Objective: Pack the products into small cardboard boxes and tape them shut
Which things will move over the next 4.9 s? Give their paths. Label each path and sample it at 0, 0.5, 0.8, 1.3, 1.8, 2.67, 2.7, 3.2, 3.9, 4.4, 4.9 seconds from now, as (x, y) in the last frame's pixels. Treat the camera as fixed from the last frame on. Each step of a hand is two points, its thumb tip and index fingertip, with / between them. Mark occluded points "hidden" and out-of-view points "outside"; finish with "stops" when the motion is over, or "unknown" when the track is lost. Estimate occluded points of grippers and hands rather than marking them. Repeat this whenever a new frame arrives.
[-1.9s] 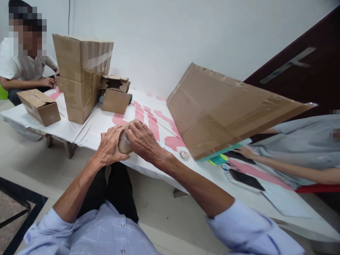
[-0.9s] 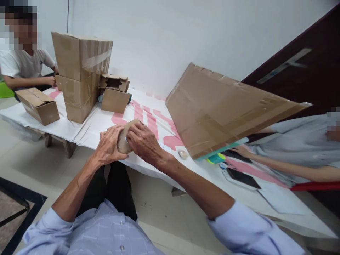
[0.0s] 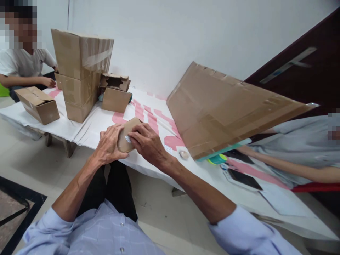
small cardboard box with yellow-labelled product: (127, 135) (127, 137) (126, 139) (126, 139) (126, 137) (126, 136) (126, 136) (127, 136) (112, 135) (104, 135) (103, 135)
small white sticker: (127, 139) (128, 141) (128, 141) (127, 140) (128, 140) (128, 140) (128, 140) (130, 142) (183, 135) (167, 144) (162, 145)
left hand: (125, 154)/(127, 128) (126, 155)/(129, 129) (126, 156)/(129, 129) (125, 155)/(127, 130) (124, 154)/(127, 129) (124, 153)/(127, 127) (124, 153)/(127, 127) (124, 154)/(127, 128) (101, 147)/(96, 124) (97, 153)/(88, 130) (98, 150)/(88, 129)
right hand: (131, 136)/(127, 139) (128, 135)/(128, 140) (129, 134)/(127, 138) (128, 135)/(127, 138) (127, 135)/(128, 139) (126, 135)/(125, 137) (126, 135)/(125, 137) (128, 137)/(128, 141) (180, 135)/(182, 139) (168, 145)/(167, 146) (165, 146)/(162, 147)

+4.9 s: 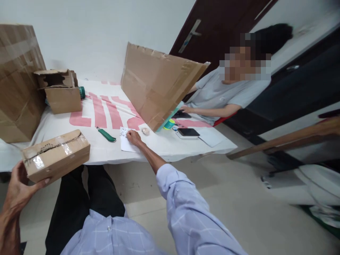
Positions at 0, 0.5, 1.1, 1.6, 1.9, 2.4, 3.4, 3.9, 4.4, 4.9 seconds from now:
small cardboard box with yellow-labelled product: (57, 155) (63, 158) (69, 162) (68, 161) (68, 160) (71, 162) (73, 164) (71, 161) (67, 161) (68, 159)
green utility knife: (107, 135) (107, 135) (107, 135) (107, 135) (107, 135) (108, 133) (71, 147) (90, 138) (101, 141) hidden
left hand: (55, 176)/(33, 156) (48, 177)/(27, 159) (52, 184)/(37, 162) unknown
right hand: (129, 135)/(127, 137) (128, 138)/(127, 138) (130, 139)/(128, 140) (129, 133)/(126, 135) (120, 137)/(120, 138) (109, 135)/(109, 136) (70, 146)/(80, 147) (88, 138)/(99, 137) (104, 136)/(104, 137) (75, 148)/(75, 153)

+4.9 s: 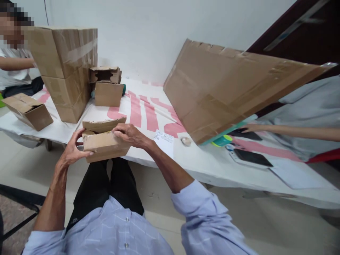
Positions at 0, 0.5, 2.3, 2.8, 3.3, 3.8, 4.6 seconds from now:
scrap of clear tape: hidden (114, 131) (197, 130) (191, 133) (188, 135) (187, 138) hidden
right hand: (114, 133)/(112, 137) (113, 132)/(113, 136) (196, 129)/(200, 131) (190, 131)/(194, 132) (189, 133)/(189, 134) (189, 139)/(190, 141) (139, 131)/(136, 128)

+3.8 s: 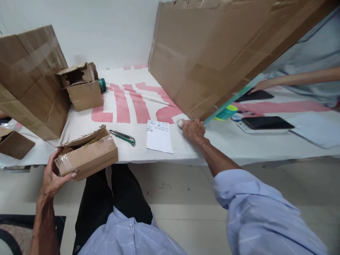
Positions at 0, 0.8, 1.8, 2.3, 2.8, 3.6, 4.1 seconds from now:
small cardboard box with yellow-labelled product: (87, 154) (95, 154) (95, 158) (91, 145) (89, 142) stops
small white sticker: hidden hidden (98, 163) (107, 157) (99, 182) (103, 178) (121, 164)
left hand: (77, 171)/(61, 149) (81, 177)/(67, 149) (82, 182)/(67, 150) (79, 163)/(59, 143) (100, 184)/(99, 181) (106, 178)/(104, 181) (124, 167)/(121, 169)
right hand: (185, 124)/(186, 127) (119, 141)/(115, 136) (97, 171)/(102, 163) (106, 166)/(112, 159) (100, 183)/(101, 185) (102, 183)/(105, 179) (120, 164)/(122, 167)

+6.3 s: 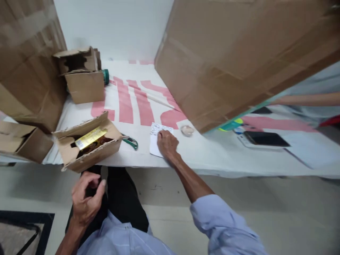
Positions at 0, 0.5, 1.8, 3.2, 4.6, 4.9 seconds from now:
small white sticker: (158, 133) (159, 132) (143, 162) (135, 191) (159, 139) (158, 139)
left hand: (102, 180)/(100, 180) (73, 165)/(58, 141) (78, 164)/(63, 137) (140, 194)/(137, 196) (154, 155)/(156, 157) (154, 154)/(156, 157)
right hand: (160, 134)/(157, 135) (162, 136)/(159, 135) (149, 167)/(142, 157) (139, 194)/(135, 193) (160, 139)/(159, 142) (160, 140)/(158, 143)

